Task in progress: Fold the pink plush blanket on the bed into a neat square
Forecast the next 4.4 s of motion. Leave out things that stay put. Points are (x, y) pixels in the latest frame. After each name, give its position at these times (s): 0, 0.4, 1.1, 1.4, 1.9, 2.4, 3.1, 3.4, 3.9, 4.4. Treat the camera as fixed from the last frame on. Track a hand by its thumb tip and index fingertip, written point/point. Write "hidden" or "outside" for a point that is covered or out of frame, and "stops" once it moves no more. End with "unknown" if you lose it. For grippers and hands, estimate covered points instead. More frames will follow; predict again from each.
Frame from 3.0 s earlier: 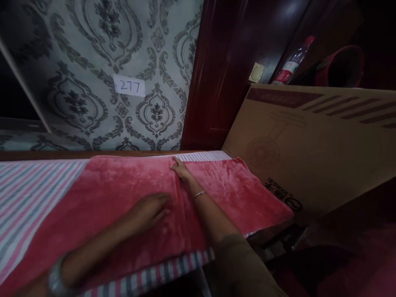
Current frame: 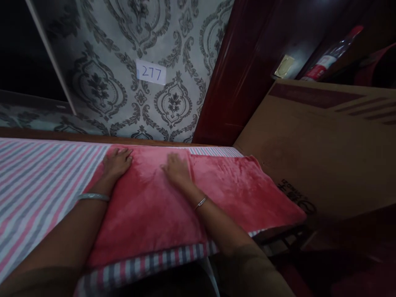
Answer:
left hand: (130, 156)/(131, 150) (131, 155)/(131, 150) (121, 182)/(123, 170) (111, 211)/(118, 190) (114, 208)/(118, 189) (123, 233)/(132, 208) (121, 237)/(128, 212) (120, 237)/(127, 212) (115, 222)/(125, 205) (130, 159)/(130, 153)
right hand: (162, 166)/(167, 156) (153, 183)/(160, 170) (146, 201)/(154, 179) (122, 231)/(131, 201) (185, 225)/(186, 205) (145, 261)/(133, 237) (110, 183)/(110, 165) (119, 186)/(123, 173) (172, 173)/(177, 163) (144, 165)/(145, 153)

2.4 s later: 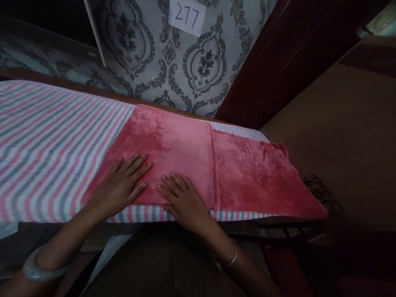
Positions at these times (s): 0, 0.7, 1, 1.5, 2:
left hand: (145, 183)/(152, 164) (143, 185)/(149, 167) (142, 185)/(149, 167) (139, 172)/(147, 161) (152, 120)/(152, 115)
right hand: (162, 207)/(153, 187) (134, 138)/(135, 122) (142, 143)/(145, 132) (191, 142)/(196, 134) (166, 128)/(167, 117)

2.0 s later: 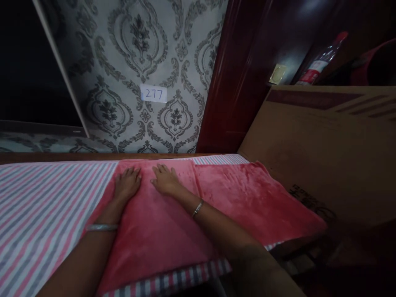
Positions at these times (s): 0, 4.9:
pink plush blanket: (186, 210) (170, 202)
right hand: (151, 179)/(152, 167) (178, 241)/(166, 230)

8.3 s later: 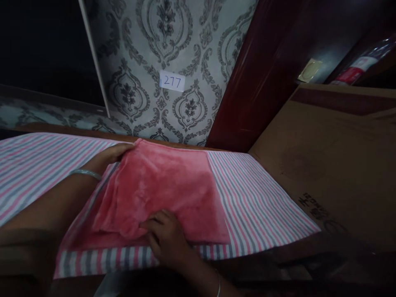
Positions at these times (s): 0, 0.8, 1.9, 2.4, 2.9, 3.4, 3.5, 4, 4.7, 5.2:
left hand: (142, 147)/(139, 152) (114, 191)/(104, 169) (142, 225)/(143, 189) (142, 225)/(142, 189) (145, 226)/(142, 187) (143, 221)/(143, 187) (142, 219)/(143, 186) (141, 227)/(142, 187) (185, 212)/(191, 206) (175, 232)/(187, 213)
right hand: (147, 234)/(137, 231) (148, 238)/(139, 234) (157, 215)/(155, 205) (157, 210)/(154, 213) (221, 233)/(217, 217) (220, 238)/(213, 212) (221, 240)/(213, 211) (231, 239)/(222, 225) (229, 225)/(227, 221) (211, 212)/(209, 195)

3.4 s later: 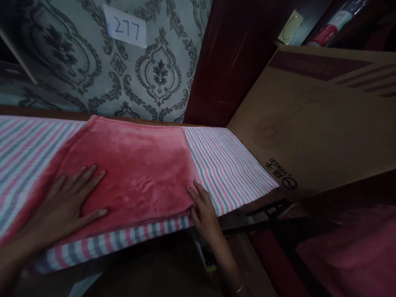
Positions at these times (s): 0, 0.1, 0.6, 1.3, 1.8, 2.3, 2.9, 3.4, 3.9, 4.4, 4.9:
left hand: (109, 209)/(105, 173) (108, 207)/(105, 172) (109, 215)/(104, 173) (158, 192)/(166, 185) (148, 213)/(160, 192) (134, 201)/(137, 176) (117, 130)/(115, 121) (117, 139)/(112, 130) stops
right hand: (195, 208)/(187, 187) (197, 210)/(188, 187) (205, 208)/(197, 197) (203, 196)/(201, 193) (182, 189)/(180, 171) (162, 195)/(162, 174) (130, 138)/(129, 128) (159, 141)/(164, 134) (179, 140)/(184, 135) (128, 144)/(130, 136) (179, 137)/(183, 133)

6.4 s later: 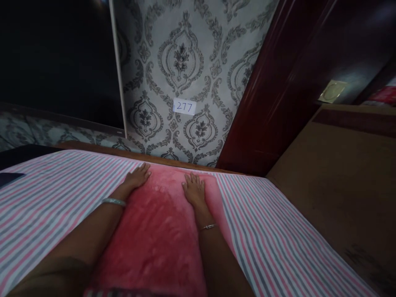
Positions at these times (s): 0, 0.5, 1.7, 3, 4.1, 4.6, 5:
left hand: (150, 172)/(149, 164) (150, 173)/(151, 164) (141, 175)/(146, 169) (143, 177)/(146, 171) (130, 212)/(135, 196) stops
right hand: (184, 182)/(186, 175) (184, 182)/(186, 175) (198, 180)/(203, 174) (222, 215)/(229, 205) (218, 255)/(227, 233) (164, 201)/(171, 187) (214, 200)/(221, 192)

